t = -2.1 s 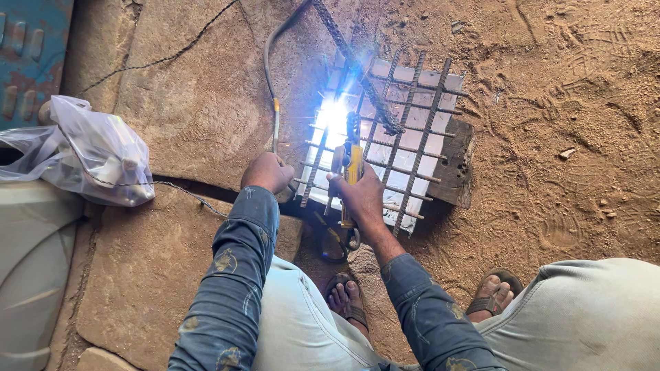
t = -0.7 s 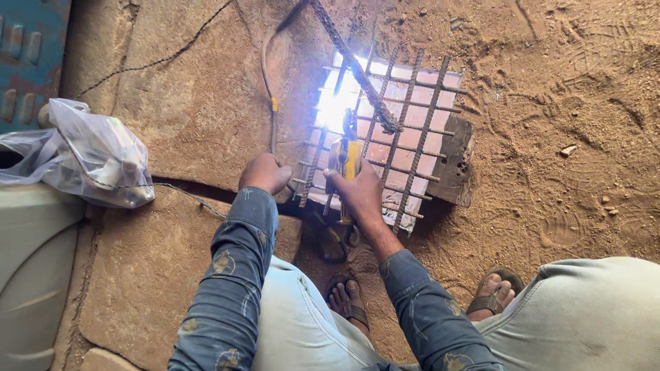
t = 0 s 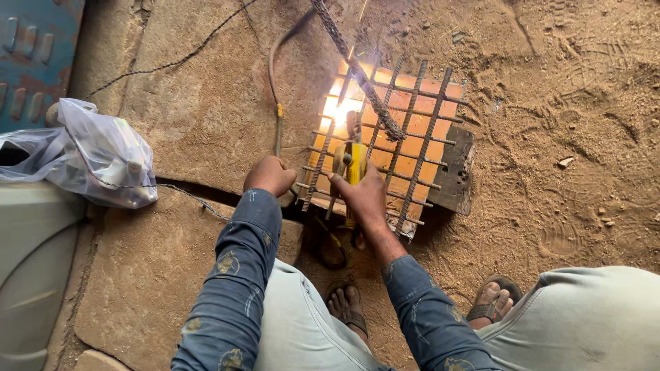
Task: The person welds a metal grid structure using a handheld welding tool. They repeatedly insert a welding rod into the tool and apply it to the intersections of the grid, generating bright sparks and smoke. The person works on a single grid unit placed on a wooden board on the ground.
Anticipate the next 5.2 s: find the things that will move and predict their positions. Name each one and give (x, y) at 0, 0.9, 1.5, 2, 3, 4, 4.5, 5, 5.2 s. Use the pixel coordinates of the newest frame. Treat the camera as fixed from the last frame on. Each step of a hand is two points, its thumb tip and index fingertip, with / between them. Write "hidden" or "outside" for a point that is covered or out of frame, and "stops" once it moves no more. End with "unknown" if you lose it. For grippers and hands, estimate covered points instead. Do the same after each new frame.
yellow electrode holder: (355, 163) (352, 152) (345, 151) stops
right hand: (332, 177)/(353, 166) (327, 160)/(351, 151) (318, 160)/(342, 149) (322, 159)/(347, 149) (322, 159)/(342, 157) (320, 159)/(339, 151) (323, 158)/(340, 155) (326, 159)/(337, 160) (326, 161)/(332, 165)

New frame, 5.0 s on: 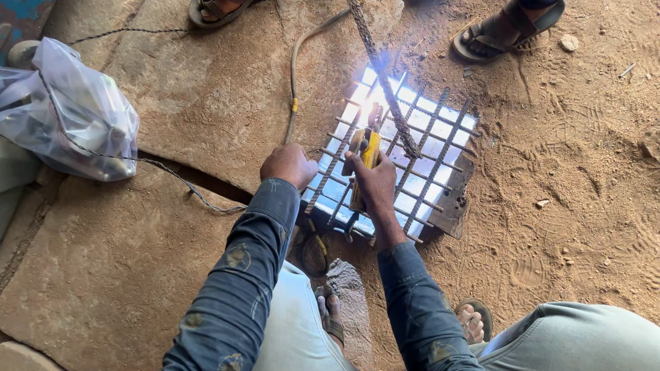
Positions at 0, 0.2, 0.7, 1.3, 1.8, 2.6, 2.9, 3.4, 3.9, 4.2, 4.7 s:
yellow electrode holder: (368, 149) (368, 151) (367, 152) (409, 174) (486, 188) (539, 324) (460, 365) outside outside outside (488, 356)
left hand: (313, 165)/(301, 162) (312, 168)/(303, 164) (309, 168)/(299, 165) (306, 169)/(299, 168) (326, 234)/(316, 238) (367, 300)/(366, 295) (384, 280)/(383, 273) outside outside outside outside
right hand: (350, 155)/(357, 158) (350, 156)/(352, 162) (350, 156)/(354, 160) (421, 170)/(394, 152) (467, 207)/(487, 206) (533, 331)/(511, 323) outside/(430, 362) outside/(444, 368) outside/(473, 361) outside/(466, 367) outside/(481, 361)

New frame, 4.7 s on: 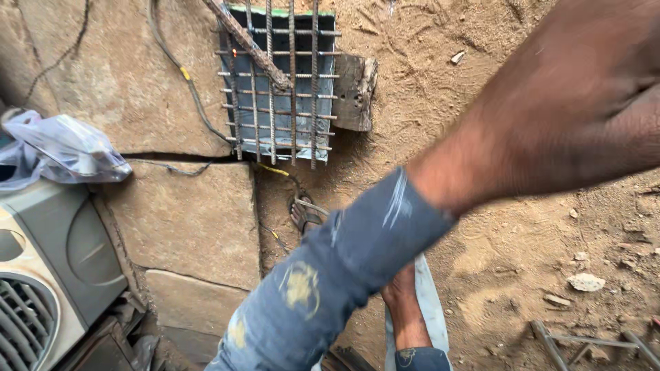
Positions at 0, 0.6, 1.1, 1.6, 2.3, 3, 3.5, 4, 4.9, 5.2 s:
yellow electrode holder: (391, 229) (372, 224) (365, 224) (373, 219) (358, 229) (374, 237) (365, 242) (368, 240) (363, 256) (361, 259)
long welding rod: hidden (319, 205) (277, 225) (279, 217) (252, 206) (303, 156) (321, 155) (333, 151) (326, 173) (320, 176)
left hand: outside (307, 228)/(305, 225) (280, 224)/(268, 216) (281, 215)/(273, 221) (259, 207)/(248, 209) (284, 245)/(272, 224) (271, 214)/(274, 212) (271, 160)/(268, 157) (271, 160)/(262, 163) (268, 159)/(262, 164)
right hand: (396, 244)/(390, 231) (359, 242)/(387, 220) (352, 235)/(374, 217) (362, 235)/(374, 223) (349, 246)/(350, 237) (351, 248)/(366, 238) (336, 258)/(364, 239) (339, 253)/(366, 237) (333, 270)/(360, 256) (332, 273)/(360, 259)

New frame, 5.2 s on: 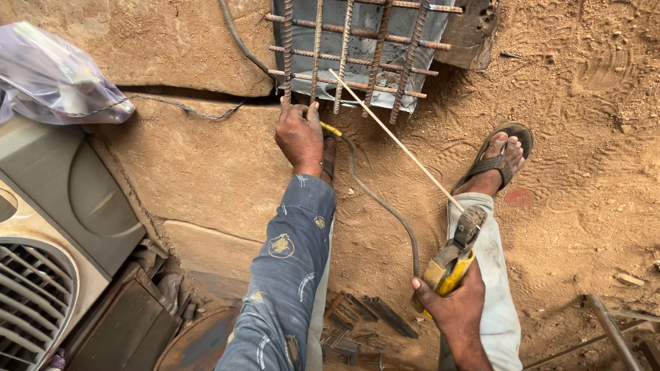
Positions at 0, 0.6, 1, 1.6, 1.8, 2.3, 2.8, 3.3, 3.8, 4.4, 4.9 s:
yellow electrode holder: (452, 262) (434, 256) (435, 258) (437, 257) (436, 257) (436, 258) (433, 258) stops
long welding rod: (396, 140) (381, 140) (385, 138) (389, 141) stops
right hand: (414, 279)/(445, 257) (400, 270)/(429, 245) (422, 259)/(421, 248) (408, 271)/(428, 249) (405, 272)/(428, 251) (409, 271)/(428, 250) (407, 270)/(424, 252) (416, 268)/(420, 251) stops

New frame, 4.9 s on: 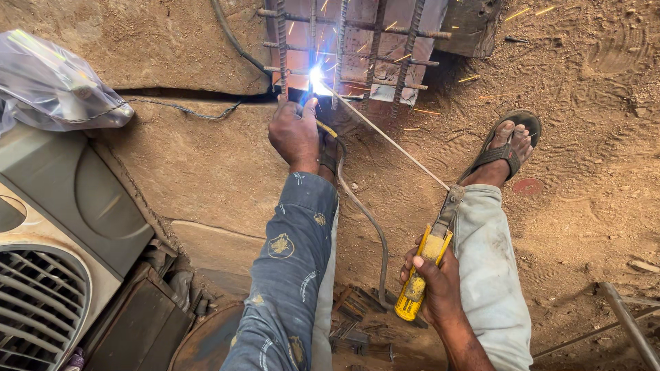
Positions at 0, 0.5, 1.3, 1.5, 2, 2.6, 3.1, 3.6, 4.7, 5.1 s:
yellow electrode holder: (431, 250) (431, 251) (432, 251) (450, 258) (445, 263) (440, 260) (438, 259) (445, 258) (436, 261) (434, 260)
long welding rod: (385, 135) (384, 136) (388, 137) (418, 125) (405, 141) (401, 140) (393, 143) (402, 140) (395, 149) (395, 147)
left hand: (316, 101)/(302, 116) (315, 101)/(304, 116) (316, 103)/(305, 115) (324, 106)/(307, 110) (337, 111)/(321, 113) (334, 102)/(324, 110) (335, 106)/(328, 112) (333, 105)/(327, 106) (337, 102)/(332, 101) (339, 106)/(330, 102)
right hand: (419, 259)/(421, 246) (417, 259)/(419, 245) (419, 260)/(419, 244) (428, 272)/(437, 245) (416, 274)/(430, 262) (413, 270)/(431, 255) (403, 274)/(435, 252) (411, 269)/(440, 246) (401, 276)/(433, 251) (397, 271)/(434, 247)

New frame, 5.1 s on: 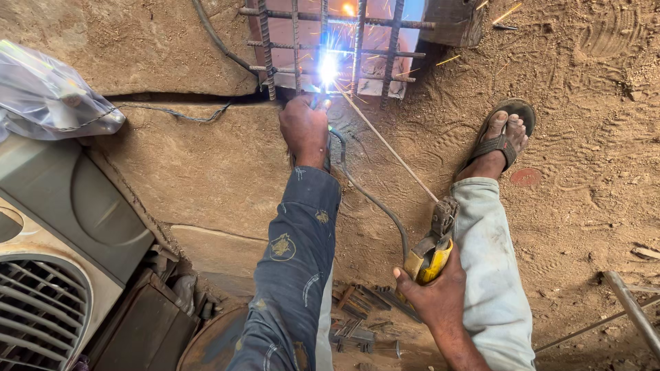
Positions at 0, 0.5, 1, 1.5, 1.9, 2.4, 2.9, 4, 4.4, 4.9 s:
yellow electrode holder: (430, 255) (433, 252) (431, 250) (454, 255) (451, 262) (448, 263) (447, 261) (448, 259) (448, 259) (455, 254)
long welding rod: (386, 142) (391, 142) (392, 141) (419, 122) (419, 135) (415, 145) (418, 144) (418, 144) (418, 144) (425, 142)
left hand: (328, 103)/(319, 100) (320, 102)/(319, 102) (321, 106)/(321, 105) (357, 110)/(325, 106) (355, 103)/(333, 108) (358, 104)/(338, 120) (357, 106)/(340, 118) (358, 101)/(340, 103) (357, 106)/(339, 120) (357, 111)/(340, 126)
right hand: (394, 267)/(430, 241) (400, 266)/(429, 238) (398, 264)/(423, 241) (415, 268)/(444, 248) (415, 272)/(445, 251) (414, 272)/(443, 247) (417, 269)/(442, 256) (421, 269)/(437, 257) (420, 268)/(437, 256) (435, 266)/(445, 247)

